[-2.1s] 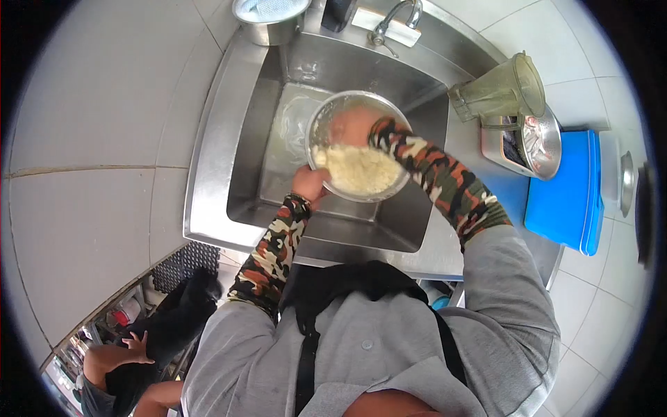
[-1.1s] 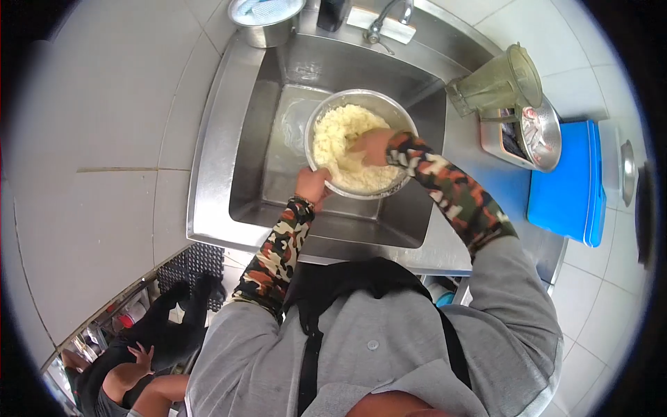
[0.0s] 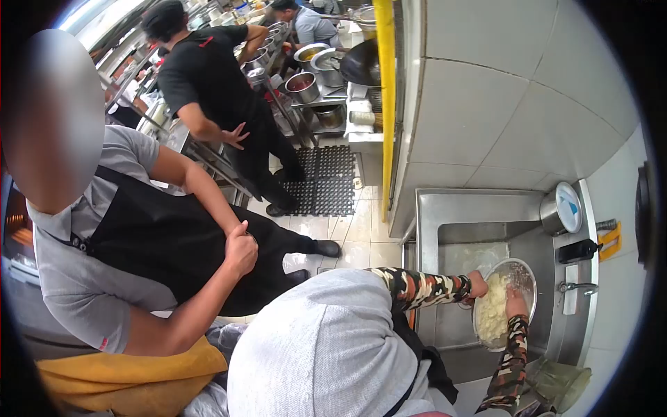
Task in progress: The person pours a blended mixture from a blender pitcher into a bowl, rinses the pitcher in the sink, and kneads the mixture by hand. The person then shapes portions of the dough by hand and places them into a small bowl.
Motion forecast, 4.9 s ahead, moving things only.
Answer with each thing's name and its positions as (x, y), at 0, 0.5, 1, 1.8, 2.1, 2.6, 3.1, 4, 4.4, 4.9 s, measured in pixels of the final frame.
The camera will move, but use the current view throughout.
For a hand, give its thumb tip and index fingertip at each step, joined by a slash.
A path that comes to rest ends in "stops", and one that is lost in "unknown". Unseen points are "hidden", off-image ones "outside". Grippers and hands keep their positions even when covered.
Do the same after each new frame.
large steel mixing bowl: (504, 303) (495, 306) (496, 309) (490, 245) (493, 240) (473, 221) stops
pale yellow dough: (494, 310) (492, 303) (488, 307) (486, 243) (488, 237) (470, 219) (464, 224) (468, 223) (467, 225) (462, 230)
left hand: (477, 294)/(476, 292) (476, 294)/(473, 296) (458, 298)/(459, 293) (465, 227)/(465, 228) (466, 219)/(464, 221) (453, 190)/(456, 188) (450, 189)/(456, 187) stops
right hand: (508, 285)/(512, 290) (514, 287)/(500, 296) (478, 300)/(493, 282) (514, 255)/(519, 248) (499, 240)/(517, 228) (470, 217)/(482, 201) (467, 231)/(473, 218) (458, 226)/(465, 206) (460, 229)/(465, 207) (475, 229)/(484, 234)

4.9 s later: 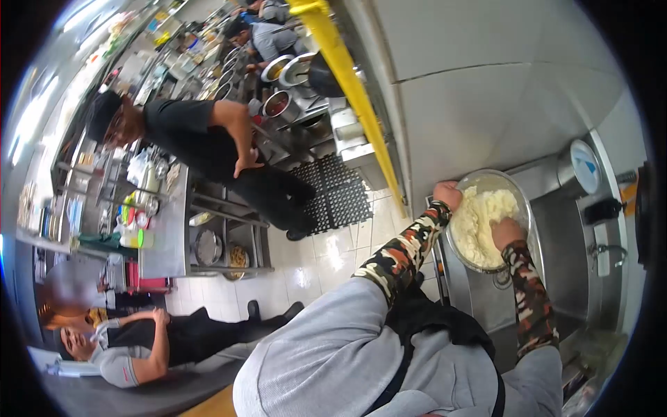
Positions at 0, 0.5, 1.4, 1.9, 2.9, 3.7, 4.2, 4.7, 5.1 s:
right hand: (496, 221)/(506, 222) (489, 205)/(492, 203) (481, 228)/(478, 202) (501, 220)/(506, 219) (479, 233)/(479, 221) (468, 228)/(467, 209) (469, 232)/(467, 210) (478, 200)/(482, 205) (465, 217)/(468, 218)

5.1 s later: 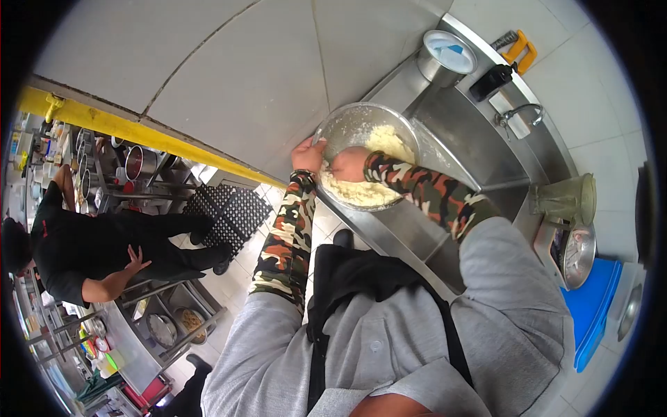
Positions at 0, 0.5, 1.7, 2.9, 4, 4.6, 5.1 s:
pale yellow dough: (367, 172) (366, 167) (362, 175) (373, 166) (371, 156) (371, 157) (372, 165)
left hand: (324, 139)/(325, 135) (326, 137)/(327, 134) (323, 142)/(322, 137) (334, 172)/(327, 162) (326, 140)/(324, 130) (323, 143)/(319, 134) (328, 138)/(328, 131)
right hand: (337, 171)/(342, 168) (364, 164)/(348, 144) (348, 152)/(346, 148) (415, 142)/(420, 146) (364, 121)/(366, 122) (365, 169)/(353, 148) (353, 144)/(356, 143)

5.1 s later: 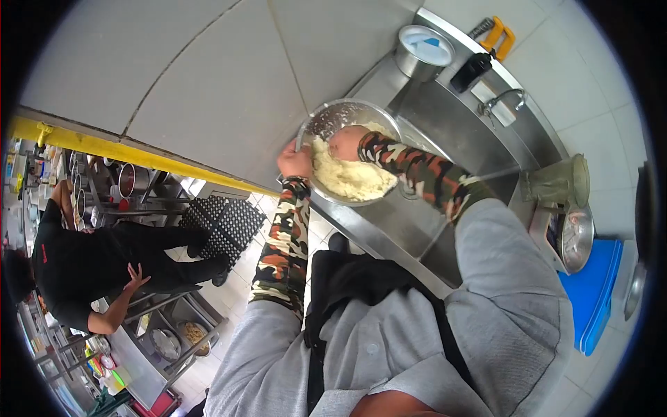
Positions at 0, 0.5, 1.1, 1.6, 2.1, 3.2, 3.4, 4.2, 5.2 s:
pale yellow dough: (352, 167) (350, 164) (350, 164) (344, 156) (349, 156) (343, 171) (345, 170) (343, 185) (345, 178)
right hand: (332, 147)/(335, 146) (362, 133)/(363, 130) (333, 157)/(329, 142) (350, 146)/(375, 138) (341, 159)/(348, 135) (340, 167)/(337, 152) (344, 168)/(341, 147) (326, 178)/(322, 169) (312, 162)/(315, 157)

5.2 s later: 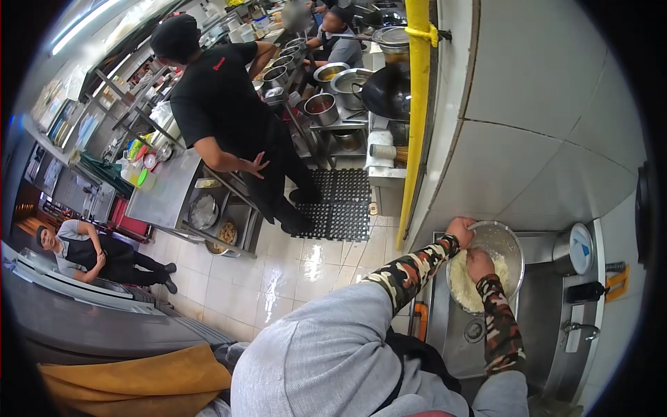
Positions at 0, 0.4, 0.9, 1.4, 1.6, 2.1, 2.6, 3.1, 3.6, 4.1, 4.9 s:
pale yellow dough: (474, 278) (472, 277) (476, 275) (480, 281) (480, 283) (483, 282) (489, 277) (492, 268) (490, 267) (481, 275) (482, 270)
left hand: (474, 231)/(476, 224) (475, 230)/(477, 225) (474, 232)/(475, 225) (472, 233)/(477, 235) (474, 238)/(479, 233) (473, 236)/(477, 231) (465, 253)/(468, 244) (473, 233)/(477, 223) stops
right hand: (471, 249)/(473, 248) (485, 254)/(485, 256) (465, 266)/(480, 249) (483, 303)/(492, 296) (499, 273)/(504, 270) (513, 278)/(521, 270) (513, 290)/(512, 293) (497, 281)/(522, 283) (506, 262)/(515, 255) (492, 243)/(495, 242) (470, 266)/(482, 249)

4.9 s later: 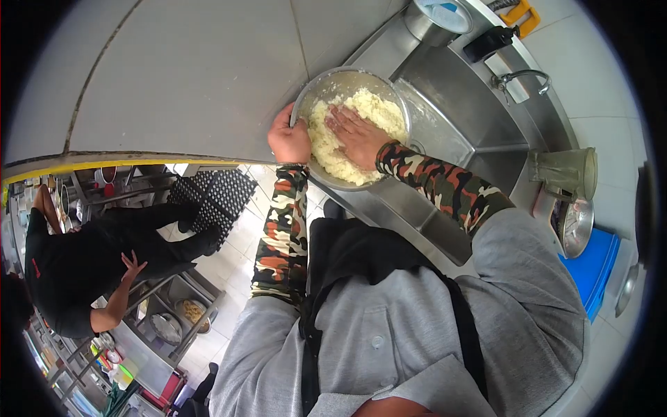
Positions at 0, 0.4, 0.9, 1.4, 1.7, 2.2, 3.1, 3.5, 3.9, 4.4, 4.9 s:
pale yellow dough: (354, 136) (359, 140) (351, 140) (350, 135) (355, 134) (354, 139) (352, 151) (349, 144) (354, 151) (348, 139) (348, 136)
right hand: (339, 146)/(330, 118) (356, 143)/(340, 124) (367, 121)/(376, 107) (346, 140)/(333, 112) (351, 140)/(334, 108) (366, 108)/(370, 109) (351, 154)/(344, 137) (350, 141)/(334, 114) (364, 126)/(356, 112) (360, 126)/(381, 114) (332, 139)/(327, 113)

